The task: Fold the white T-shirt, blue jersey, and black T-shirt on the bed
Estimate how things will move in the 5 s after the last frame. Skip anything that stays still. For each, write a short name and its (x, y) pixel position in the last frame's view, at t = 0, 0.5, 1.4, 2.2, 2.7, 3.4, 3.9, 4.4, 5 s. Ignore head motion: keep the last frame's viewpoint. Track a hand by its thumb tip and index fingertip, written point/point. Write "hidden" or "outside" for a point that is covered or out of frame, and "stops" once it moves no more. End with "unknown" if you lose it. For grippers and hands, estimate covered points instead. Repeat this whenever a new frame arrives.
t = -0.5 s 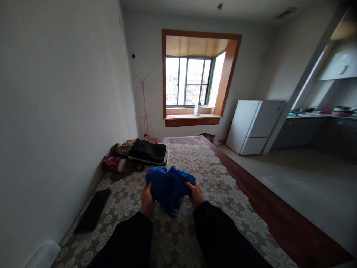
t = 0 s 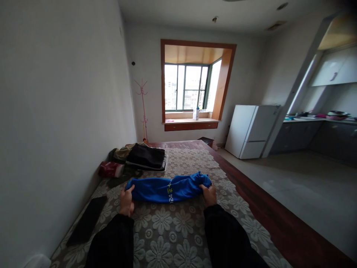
blue marathon jersey: (168, 189) (169, 192) (168, 193) (172, 196) (175, 240) (174, 238) (176, 241) (178, 243) (174, 229)

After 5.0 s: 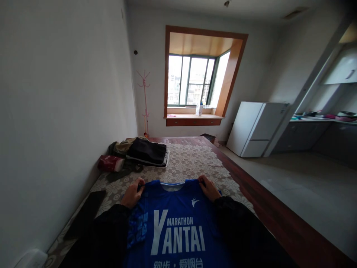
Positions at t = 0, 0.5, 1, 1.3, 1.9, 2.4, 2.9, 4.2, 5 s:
blue marathon jersey: (174, 226) (175, 226) (172, 219) (173, 218) (173, 216) (173, 231) stops
left hand: (144, 188)/(146, 186) (143, 177)/(151, 172) (144, 177)/(152, 172) (151, 170)/(151, 168) (153, 167)/(153, 168) (148, 185)/(147, 177) (149, 191)/(147, 180) (151, 196)/(149, 183) (141, 187)/(142, 177)
right hand: (201, 185)/(198, 183) (205, 178)/(194, 174) (192, 176)/(183, 169) (188, 172)/(183, 164) (183, 167)/(182, 166) (197, 184)/(195, 177) (195, 187)/(194, 178) (193, 189)/(190, 180) (211, 176)/(204, 169)

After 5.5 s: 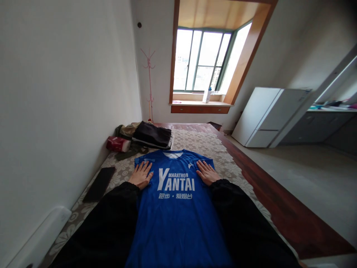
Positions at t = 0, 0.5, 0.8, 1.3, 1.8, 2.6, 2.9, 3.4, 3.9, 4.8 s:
blue marathon jersey: (175, 204) (175, 204) (175, 204) (175, 204) (177, 205) (177, 204) (176, 203) (175, 201) (175, 201) (178, 213)
left hand: (152, 173)/(152, 164) (145, 163)/(147, 158) (155, 176)/(156, 166) (138, 166)/(140, 162) (134, 187)/(127, 189) (135, 170)/(134, 166) (134, 162)/(134, 158) (134, 159)/(135, 159) (150, 168)/(151, 163) outside/(100, 259)
right hand: (197, 172)/(196, 163) (197, 168)/(196, 161) (195, 170)/(195, 163) (214, 160)/(209, 156) (216, 184)/(222, 189) (221, 184)/(224, 184) (210, 161)/(210, 159) (212, 159)/(211, 160) (200, 166)/(199, 160) (291, 258)/(270, 241)

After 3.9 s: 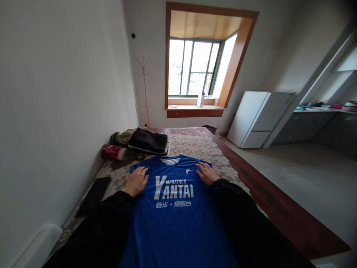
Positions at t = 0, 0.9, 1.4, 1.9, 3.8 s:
blue marathon jersey: (174, 209) (177, 222) (174, 212) (175, 226) outside
left hand: (147, 175)/(148, 170) outside outside outside outside/(62, 261)
right hand: (197, 171)/(196, 165) (290, 263)/(269, 245) outside outside (354, 260)/(331, 242)

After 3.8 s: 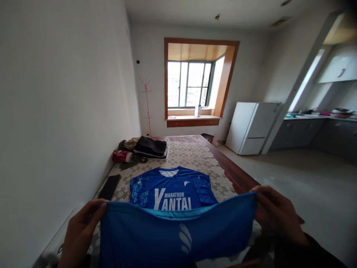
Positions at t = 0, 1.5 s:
blue marathon jersey: (175, 216) (173, 200)
left hand: (106, 206)/(106, 202) (125, 214)/(123, 216)
right hand: (254, 192)/(253, 191) (224, 212)/(227, 216)

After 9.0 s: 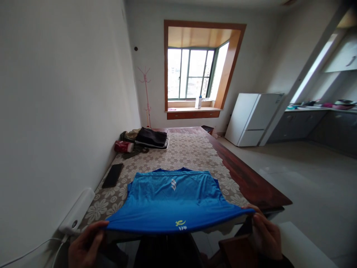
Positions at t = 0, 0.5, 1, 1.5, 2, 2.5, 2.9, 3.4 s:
blue marathon jersey: (176, 201) (175, 182) (174, 182) (174, 182) stops
left hand: (107, 226)/(107, 222) (137, 168)/(136, 167) (137, 172)/(132, 165) (138, 185)/(133, 174) (131, 194)/(131, 184) (129, 196)/(130, 189) (154, 183)/(155, 176) (164, 181)/(161, 171)

